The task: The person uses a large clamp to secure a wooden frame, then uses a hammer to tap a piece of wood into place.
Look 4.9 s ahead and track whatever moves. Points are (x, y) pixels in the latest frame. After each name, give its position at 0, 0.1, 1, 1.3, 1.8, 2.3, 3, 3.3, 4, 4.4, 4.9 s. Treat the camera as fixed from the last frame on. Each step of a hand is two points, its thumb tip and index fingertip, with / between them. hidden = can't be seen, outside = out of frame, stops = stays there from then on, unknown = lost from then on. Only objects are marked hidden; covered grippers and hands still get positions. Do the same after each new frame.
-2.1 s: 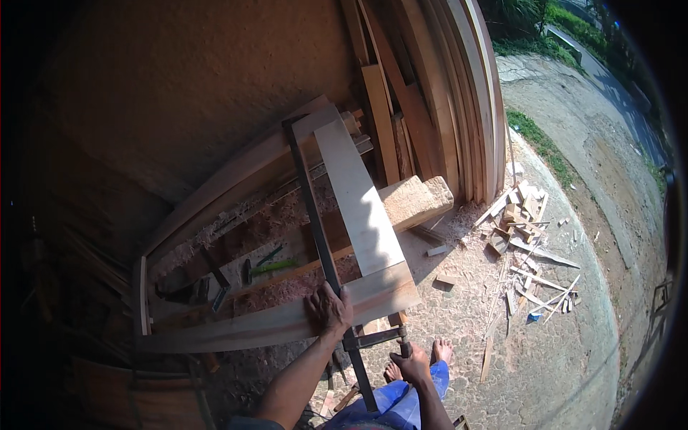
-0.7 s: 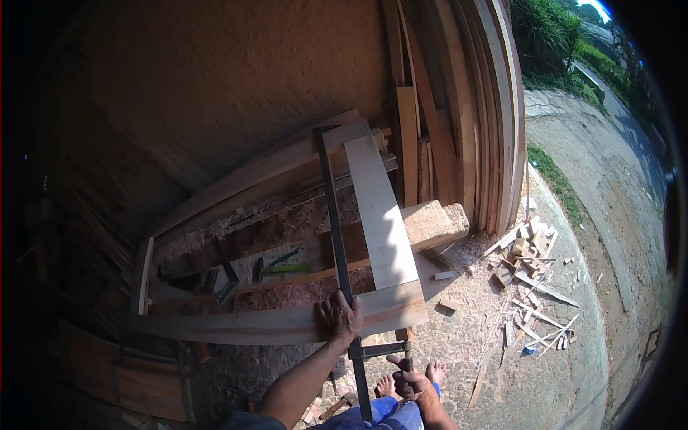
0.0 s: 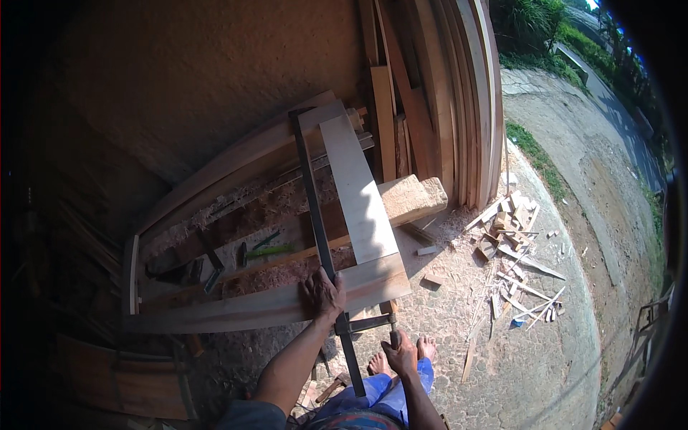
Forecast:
long metal bar clamp: (325, 254) (324, 255) (325, 264) (329, 261) (330, 257) (342, 259) (402, 238) (417, 242) (423, 245) stops
left hand: (339, 277)/(325, 272) (340, 277)/(325, 271) (349, 327)/(352, 329) (354, 318)/(351, 327) (357, 320)/(353, 325) (358, 316)/(363, 321) (423, 316)/(415, 297) (437, 314)/(425, 293) (397, 326)/(381, 322) (406, 315)/(401, 312) (392, 299)/(396, 305)
right hand: (382, 346)/(394, 330) (385, 345)/(392, 331) (390, 339)/(387, 333) (386, 337)/(397, 337) (390, 337)/(392, 338) (383, 346)/(400, 330) (424, 343)/(423, 332) (440, 333)/(438, 337) (449, 330)/(441, 330) (445, 298)/(443, 287) (440, 300)/(438, 295)

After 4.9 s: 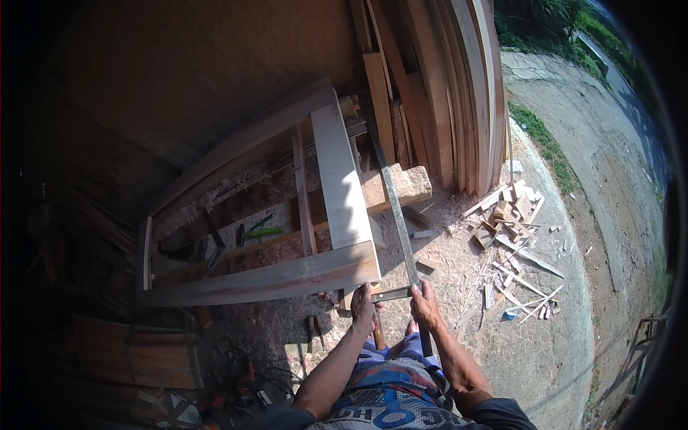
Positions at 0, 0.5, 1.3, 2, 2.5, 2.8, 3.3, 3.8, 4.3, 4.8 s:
right hand: (412, 288)/(413, 282) (410, 286)/(410, 281) (411, 288)/(412, 280) (407, 289)/(408, 282) (409, 291)/(408, 298) stops

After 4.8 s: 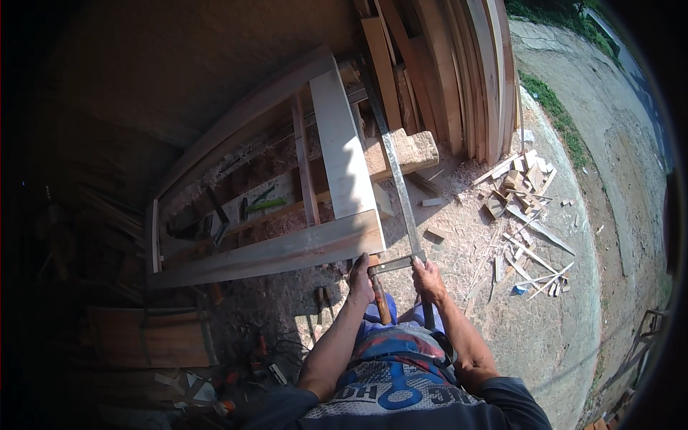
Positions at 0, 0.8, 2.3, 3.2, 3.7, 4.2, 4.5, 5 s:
left hand: (365, 256)/(371, 259) (385, 300)/(382, 295) (386, 303)/(386, 298) (376, 275)/(379, 276) (369, 250)/(374, 251) (368, 254)/(370, 254) (372, 257)/(375, 258) (378, 258)/(379, 260)
right hand: (415, 259)/(417, 270) (414, 260)/(417, 271) (416, 260)/(417, 270) (417, 259)/(418, 270) (418, 259)/(418, 270) (394, 290)/(407, 276) (370, 300)/(381, 296) (376, 297)/(386, 295)

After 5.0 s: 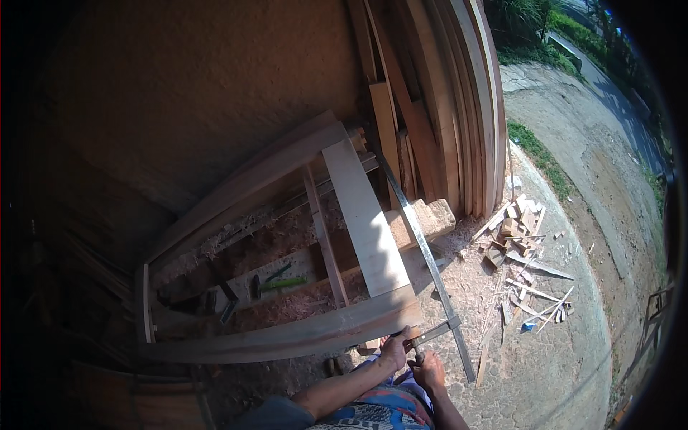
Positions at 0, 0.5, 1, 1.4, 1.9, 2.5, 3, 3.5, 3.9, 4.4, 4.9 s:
long metal bar clamp: (432, 266) (429, 268) (432, 270) (431, 270) (430, 273) (432, 275) (433, 273) (426, 272) (429, 272) (444, 300) (447, 311)
left hand: (406, 327)/(407, 329) (403, 326)/(404, 328) (403, 326)/(404, 328) (404, 327)/(405, 327) (402, 329)/(403, 330) (402, 330)/(405, 329) (405, 331)/(407, 330) (424, 359)/(423, 359) (425, 366)/(416, 362) (426, 385)/(422, 381) (425, 390)/(414, 386)
right hand: (410, 364)/(419, 360) (406, 367)/(415, 361) (408, 368)/(416, 360) (414, 366)/(423, 360) (414, 368)/(424, 360) (411, 371)/(419, 365) (413, 374)/(420, 373) (452, 392)/(445, 374) (497, 365)/(497, 358) (476, 330)/(477, 326) (477, 322)/(478, 318)

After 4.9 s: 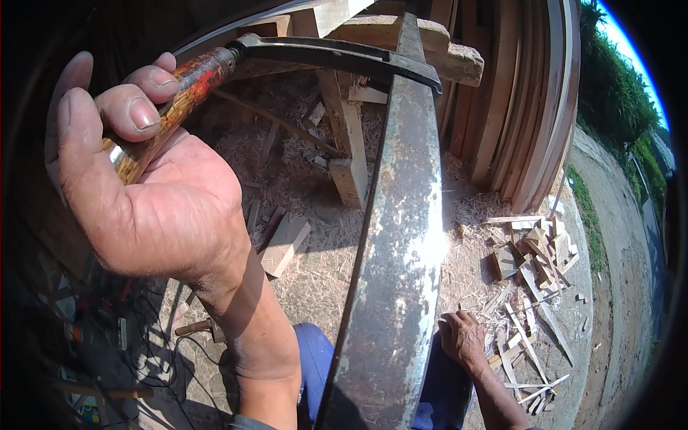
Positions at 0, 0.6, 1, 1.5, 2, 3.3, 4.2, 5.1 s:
long metal bar clamp: (412, 97) (418, 94) (427, 92) (413, 57) (411, 61) (411, 29) (412, 5) (414, 58)
left hand: (76, 121)/(93, 59) (87, 104)/(102, 54) (91, 107)/(106, 51) (101, 151)/(110, 93) (179, 176)/(196, 155) (344, 18)/(317, 16) (364, 17)/(328, 8) (317, 12)/(291, 14)
right hand: (445, 325)/(448, 320) (451, 328)/(454, 324) (446, 328)/(449, 324) (441, 336)/(443, 333) (455, 388)/(457, 387) (445, 36)/(442, 41) (385, 3)/(383, 12) (379, 23)/(376, 30)

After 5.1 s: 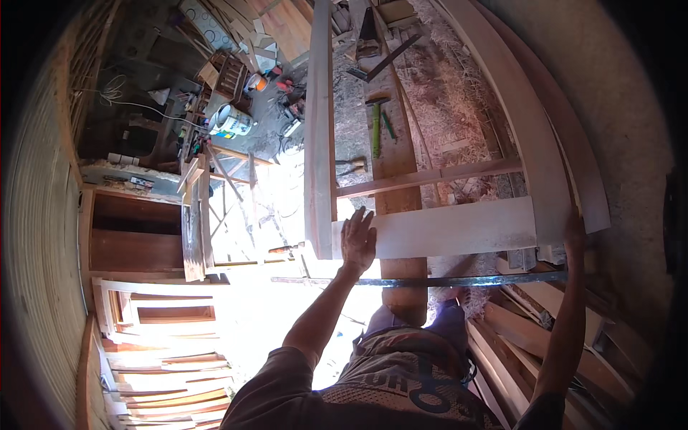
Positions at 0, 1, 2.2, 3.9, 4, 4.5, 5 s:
long metal bar clamp: (425, 282) (439, 288) (446, 288) (453, 288) (457, 288) (469, 288) (463, 291)
left hand: (369, 231)/(366, 214) (294, 262)/(290, 260) (291, 261)/(291, 262) (305, 263)/(301, 263) stops
right hand: (571, 212)/(574, 206) (580, 212)/(586, 226) (586, 210)/(586, 229) stops

